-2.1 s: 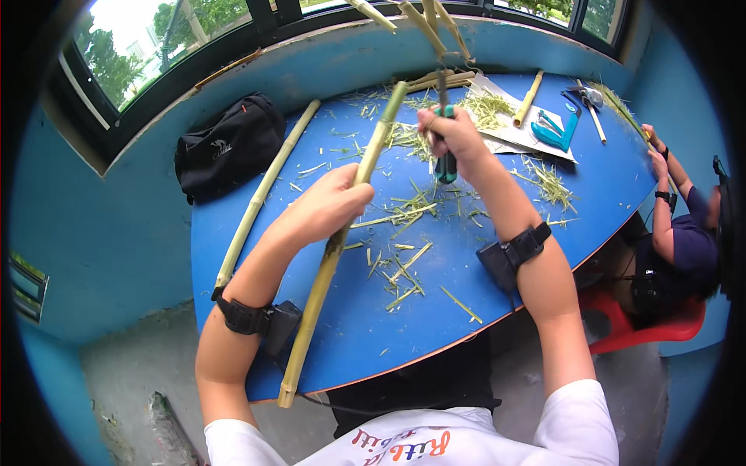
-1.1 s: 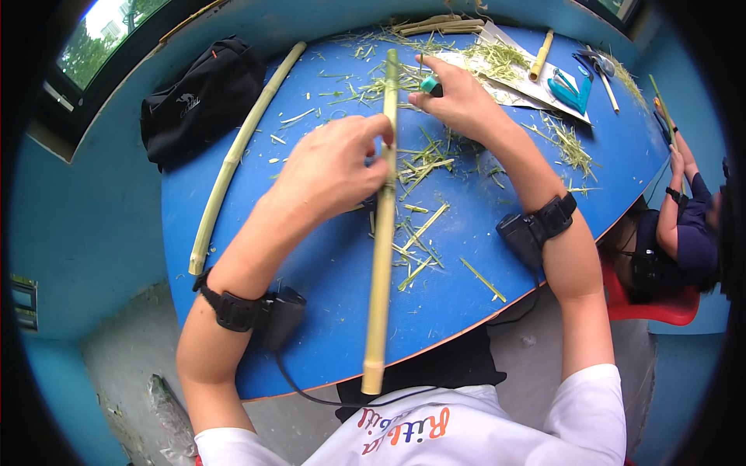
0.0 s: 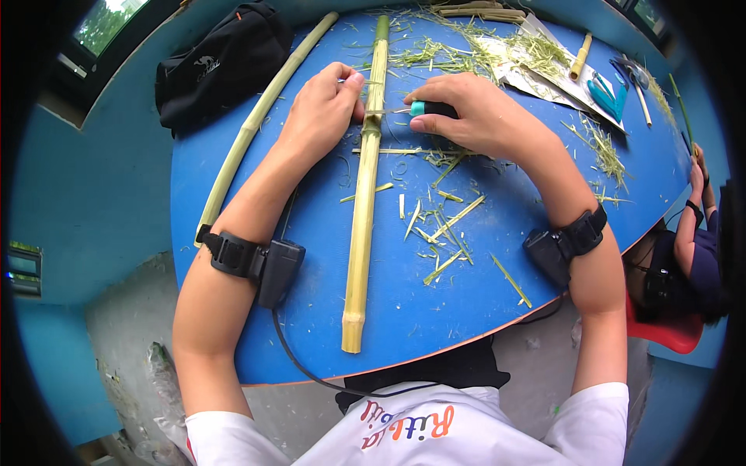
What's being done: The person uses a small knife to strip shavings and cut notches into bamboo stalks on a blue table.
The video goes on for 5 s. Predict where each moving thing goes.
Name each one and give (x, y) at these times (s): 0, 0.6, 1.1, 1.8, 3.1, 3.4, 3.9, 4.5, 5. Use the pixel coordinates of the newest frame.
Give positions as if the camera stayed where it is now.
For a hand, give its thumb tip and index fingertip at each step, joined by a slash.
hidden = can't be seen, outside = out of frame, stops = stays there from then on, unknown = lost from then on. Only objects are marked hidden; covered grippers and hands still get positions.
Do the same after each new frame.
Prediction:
partly shaved bamboo stalk: (372, 125) (377, 138) (378, 127) (378, 119) (358, 130) (380, 125) (385, 118) (384, 120) (366, 129)
small knife with teal and black handle: (420, 110) (423, 117) (416, 106) (410, 85) (388, 113) (419, 108) (413, 96) (416, 75) (398, 87)
left hand: (362, 76)/(358, 85) (383, 163)/(347, 174) (378, 156)/(346, 174) (382, 148)/(350, 166) (364, 161)/(337, 178) (383, 157)/(355, 171) (391, 152)/(361, 170) (395, 160)/(362, 175) (376, 163)/(341, 177)
right hand: (416, 122)/(418, 102) (421, 128)/(424, 109) (412, 118)/(422, 108) (405, 91)/(423, 87) (392, 123)/(412, 118) (409, 121)/(427, 114) (411, 103)/(433, 98) (413, 84)/(434, 81) (400, 99)/(405, 87)

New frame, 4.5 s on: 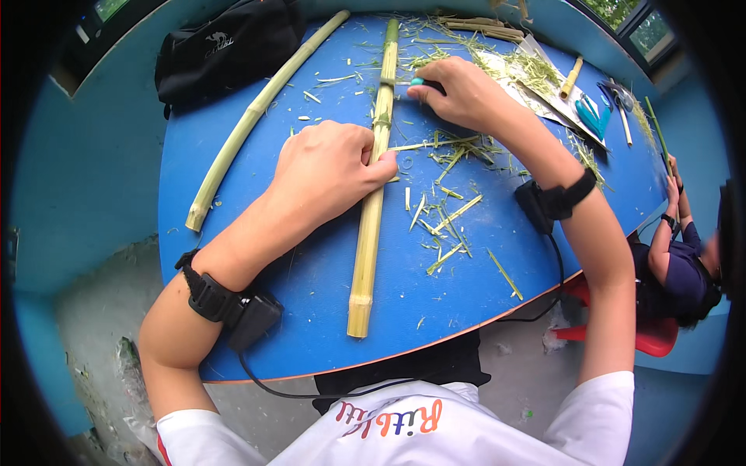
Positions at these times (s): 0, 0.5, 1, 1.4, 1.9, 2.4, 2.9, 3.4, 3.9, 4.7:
partly shaved bamboo stalk: (382, 122) (368, 128) (372, 126) (363, 122) (367, 125) (366, 128) (371, 124) stops
small knife with teal and black handle: (417, 83) (400, 92) (407, 92) (393, 97) (428, 81) (414, 89) (424, 83) (391, 102) (408, 100) (400, 71)
left hand: (393, 161)/(358, 172) (374, 162)/(338, 173) (373, 162)/(336, 173) (365, 160)/(326, 169) (373, 160)/(332, 170) (371, 162)/(328, 172) (375, 156)/(335, 167) (377, 155)/(339, 166) stops
right hand: (414, 91)/(433, 90) (401, 104)/(405, 93) (400, 104)/(407, 91) (393, 113)/(403, 97) (457, 74)/(477, 73) (437, 86)/(456, 83) (419, 94)/(434, 85) (385, 113)/(402, 106) (402, 113)/(431, 108) (394, 86)/(417, 87)

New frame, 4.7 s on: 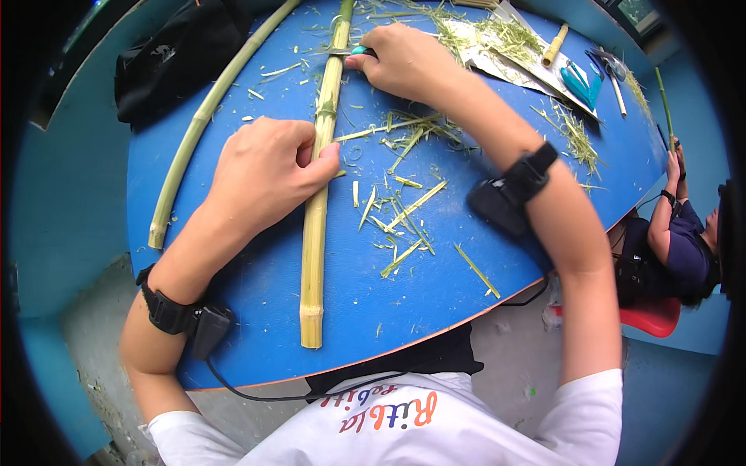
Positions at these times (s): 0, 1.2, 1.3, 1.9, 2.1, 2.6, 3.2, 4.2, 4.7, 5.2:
partly shaved bamboo stalk: (326, 111) (325, 115) (327, 114) (323, 115) (328, 112) (323, 110) (331, 121) (331, 120) (340, 120) (342, 121)
small knife with teal and black handle: (359, 51) (378, 50) (382, 50) (366, 76) (374, 75) (364, 77) (380, 62) (370, 42) (383, 71) (386, 75)
left hand: (338, 149)/(299, 166) (334, 154)/(297, 171) (334, 154)/(297, 171) (330, 152)/(288, 170) (332, 153)/(290, 169) (323, 155)/(280, 169) (338, 165)/(299, 180) (342, 162)/(302, 179) (354, 154)/(320, 174) (356, 156)/(323, 172)
right hand: (353, 68)/(381, 65) (368, 61)/(400, 57) (369, 62)/(402, 58) (386, 59)/(423, 51) (390, 65)/(433, 59) (376, 68)/(430, 59) (372, 78)/(404, 65) (361, 56)/(388, 55) (373, 82)/(399, 76) (377, 88)/(405, 86)

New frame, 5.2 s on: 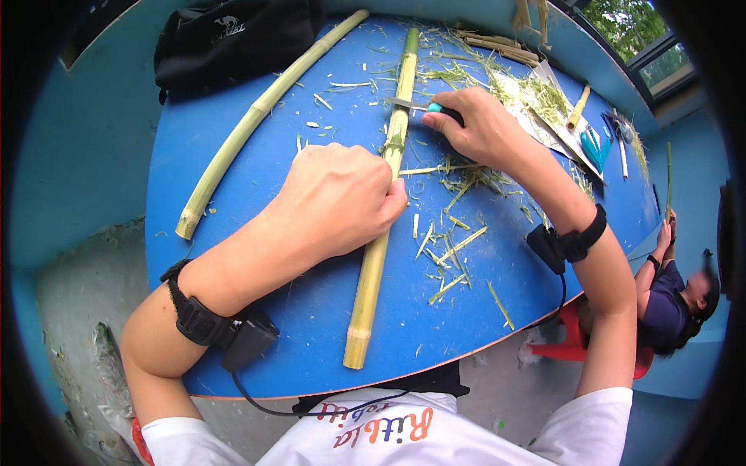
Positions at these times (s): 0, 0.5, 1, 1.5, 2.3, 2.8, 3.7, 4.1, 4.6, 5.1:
partly shaved bamboo stalk: (394, 147) (397, 144) (392, 140) (399, 136) (386, 138) (387, 146) (377, 197) (374, 215) (371, 236) (387, 159)
small knife with teal and black handle: (435, 108) (427, 90) (413, 93) (439, 77) (415, 91) (431, 110) (430, 116) (434, 135) (461, 177) (431, 175)
left hand: (401, 185)/(363, 193) (397, 181)/(358, 188) (395, 178)/(354, 187) (403, 178)/(360, 185) (382, 176)/(342, 185) (382, 189)/(344, 199) (371, 255)/(329, 260) (378, 235)/(335, 240) (378, 269)/(326, 257) (392, 210)/(341, 215)
right hand: (426, 120)/(449, 123) (417, 98)/(445, 100) (406, 106)/(426, 96) (428, 85)/(456, 87) (435, 77)/(452, 81) (425, 128)/(440, 117) (424, 125)/(446, 130) (433, 147)/(450, 145) (456, 192)/(463, 180) (424, 190)/(440, 177)

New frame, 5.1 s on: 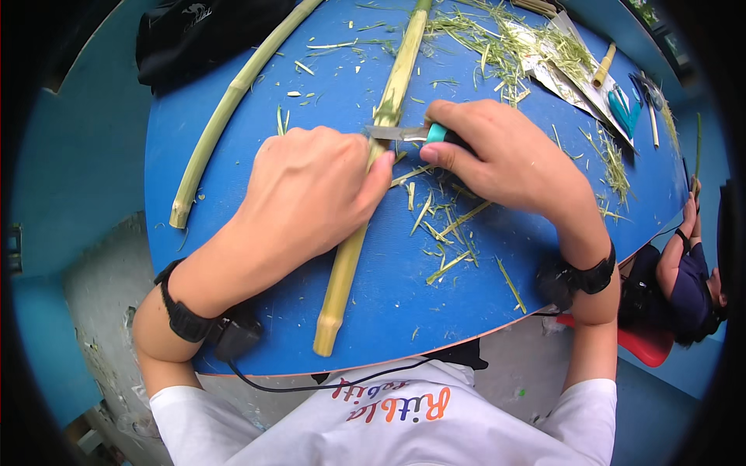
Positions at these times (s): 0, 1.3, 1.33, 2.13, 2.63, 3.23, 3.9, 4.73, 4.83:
partly shaved bamboo stalk: (385, 121) (416, 96) (411, 95) (407, 92) (407, 92) (397, 89) (397, 96) (407, 126) (407, 126)
small knife with teal and black handle: (436, 134) (468, 107) (463, 107) (464, 109) (449, 100) (452, 96) (442, 96) (466, 103) (462, 105)
left hand: (396, 174)/(342, 182) (418, 144)/(366, 151) (417, 144)/(365, 151) (363, 80)/(332, 92) (349, 79)/(316, 100) (381, 96)/(337, 123) (382, 109)/(334, 128) (390, 40)/(334, 77) outside/(338, 29)
right hand: (429, 150)/(448, 135) (455, 117)/(480, 110) (452, 116)/(477, 109) (453, 117)/(477, 110) (440, 111)/(468, 104) (439, 106)/(468, 100) (431, 107)/(460, 105) (454, 115)/(474, 100) (455, 121)/(467, 97)

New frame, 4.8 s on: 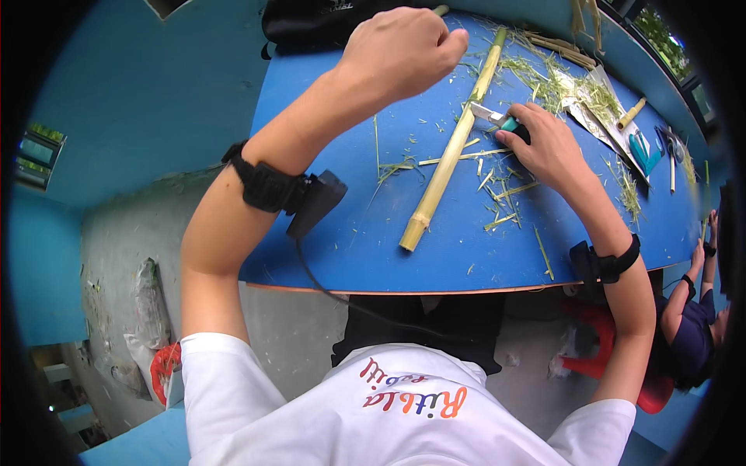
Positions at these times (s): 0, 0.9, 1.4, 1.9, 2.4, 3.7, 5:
partly shaved bamboo stalk: (472, 107) (472, 107) (472, 107) (463, 104) (463, 99) (466, 95) (455, 90)
small knife with teal and black handle: (509, 125) (507, 124) (506, 117) (501, 123) (497, 113) (501, 107) (475, 94)
left hand: (474, 30)/(432, 48) outside (438, 53)/(409, 59) (444, 102)/(427, 110) (465, 134)/(424, 133) (460, 129)/(429, 132) (447, 119)/(420, 122)
right hand: (503, 137)/(515, 122) (368, 163)/(361, 164) (471, 110)/(477, 105) (485, 131)/(506, 120) (484, 125)/(499, 110) (495, 118)/(510, 115) (486, 110)/(493, 108)

